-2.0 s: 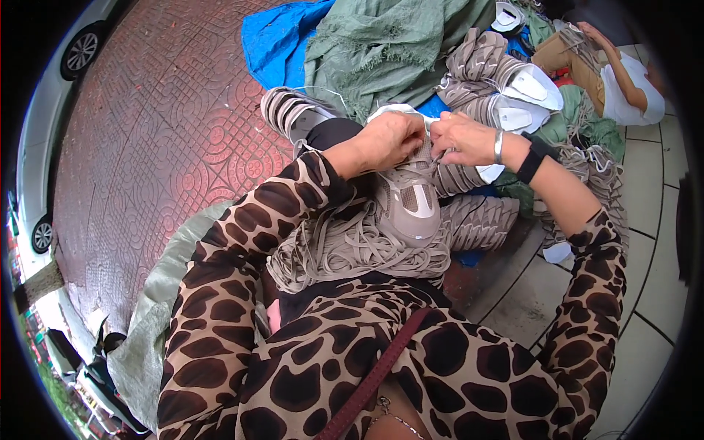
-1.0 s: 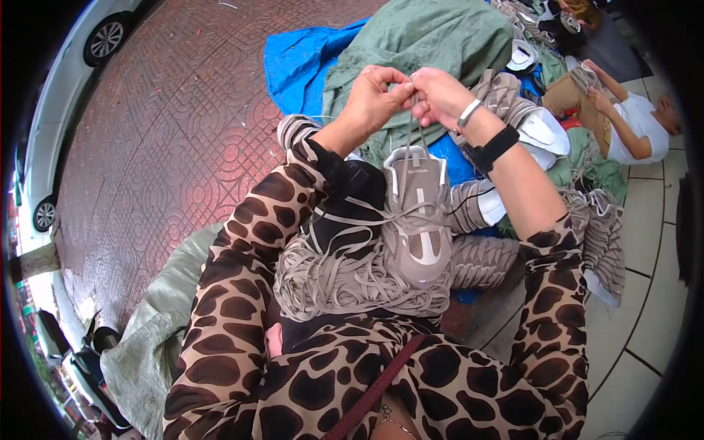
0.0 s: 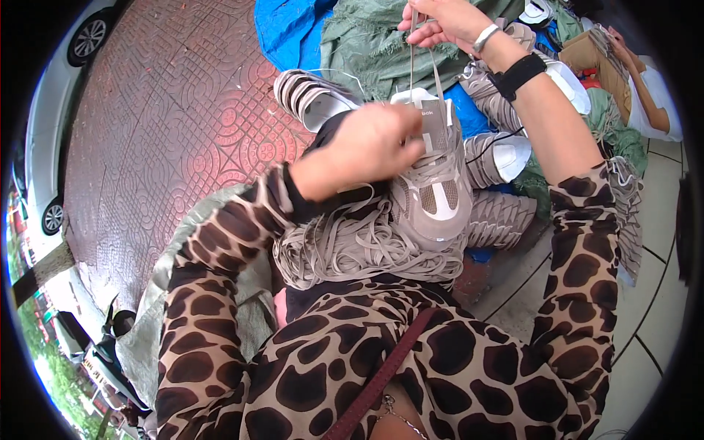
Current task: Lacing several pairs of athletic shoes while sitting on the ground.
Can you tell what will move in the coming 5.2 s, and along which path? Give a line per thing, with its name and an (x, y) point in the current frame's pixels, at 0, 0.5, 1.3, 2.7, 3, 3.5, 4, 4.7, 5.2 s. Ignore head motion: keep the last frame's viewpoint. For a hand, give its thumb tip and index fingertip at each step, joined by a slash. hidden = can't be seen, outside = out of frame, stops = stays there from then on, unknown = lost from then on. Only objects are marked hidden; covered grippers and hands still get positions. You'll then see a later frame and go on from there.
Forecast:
taupe flat shoelace: (427, 110) (426, 110) (428, 109) (433, 105) (437, 102) (424, 97) (396, 130) (421, 145) (424, 155)
left hand: (416, 137)/(408, 124) (416, 155)/(411, 150) (412, 155)/(409, 147) (415, 172)/(405, 166) (435, 144)/(428, 137) (434, 164)/(434, 104) (387, 30)/(406, 53) (186, 57)/(197, 42) (141, 199)/(143, 199)
right hand: outside/(407, 16) outside/(415, 22) outside/(438, 9) (435, 8)/(423, 23) (438, 10)/(427, 26) outside/(432, 11) (436, 50)/(450, 68) (610, 84)/(616, 92) (644, 243)/(640, 239)

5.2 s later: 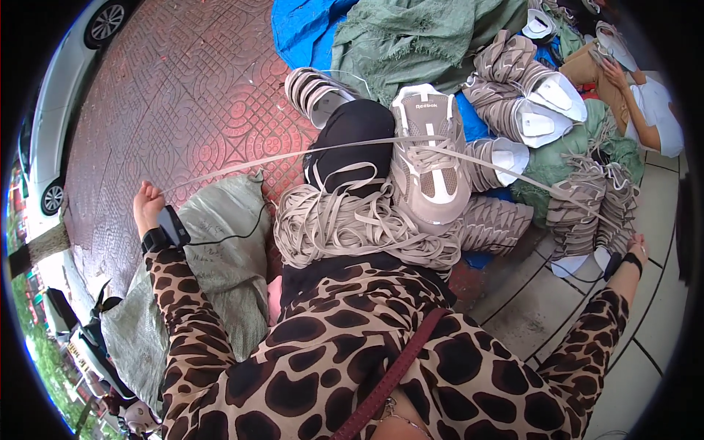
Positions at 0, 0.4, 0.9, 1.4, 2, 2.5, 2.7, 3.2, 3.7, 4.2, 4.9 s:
taupe flat shoelace: (429, 147) (434, 144) (436, 153) (439, 157) (439, 158) (437, 155) (435, 139) (437, 119) (431, 114) (442, 115) (439, 106)
left hand: (155, 171)/(158, 172) (341, 111)/(340, 102) (402, 145)/(400, 140) (408, 149)/(405, 148) (407, 149)/(419, 133) (442, 110)/(437, 109) (449, 40)/(439, 40) outside (439, 232)/(461, 207) (418, 144)/(412, 136) (413, 156)/(408, 150)
right hand: (648, 262)/(644, 258) (517, 151)/(507, 121) (476, 150)/(460, 130) (478, 145)/(475, 137) (476, 146)/(473, 130) (461, 91)/(459, 90) (456, 29)/(447, 32) outside (443, 27)/(443, 46) outside/(439, 2) outside/(451, 7)

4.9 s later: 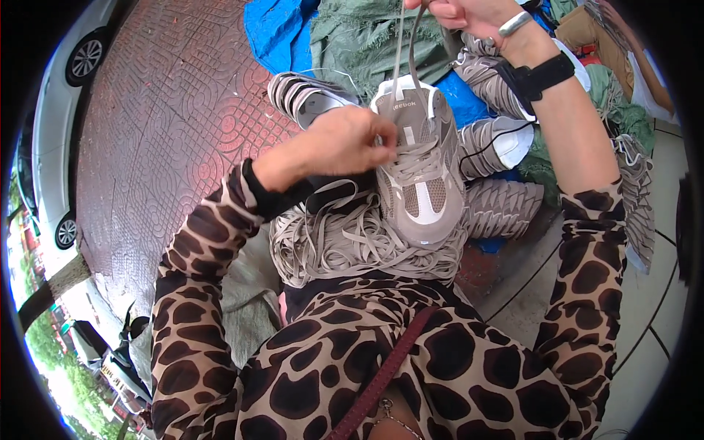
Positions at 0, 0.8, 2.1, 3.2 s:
taupe and white sneaker: (417, 165) (420, 176) (426, 176) (419, 168)
taupe flat shoelace: (411, 104) (420, 77) (415, 84) (404, 105)
left hand: (391, 163)/(386, 155) (431, 138)/(424, 125) (423, 163)/(422, 153) (402, 153)/(394, 146)

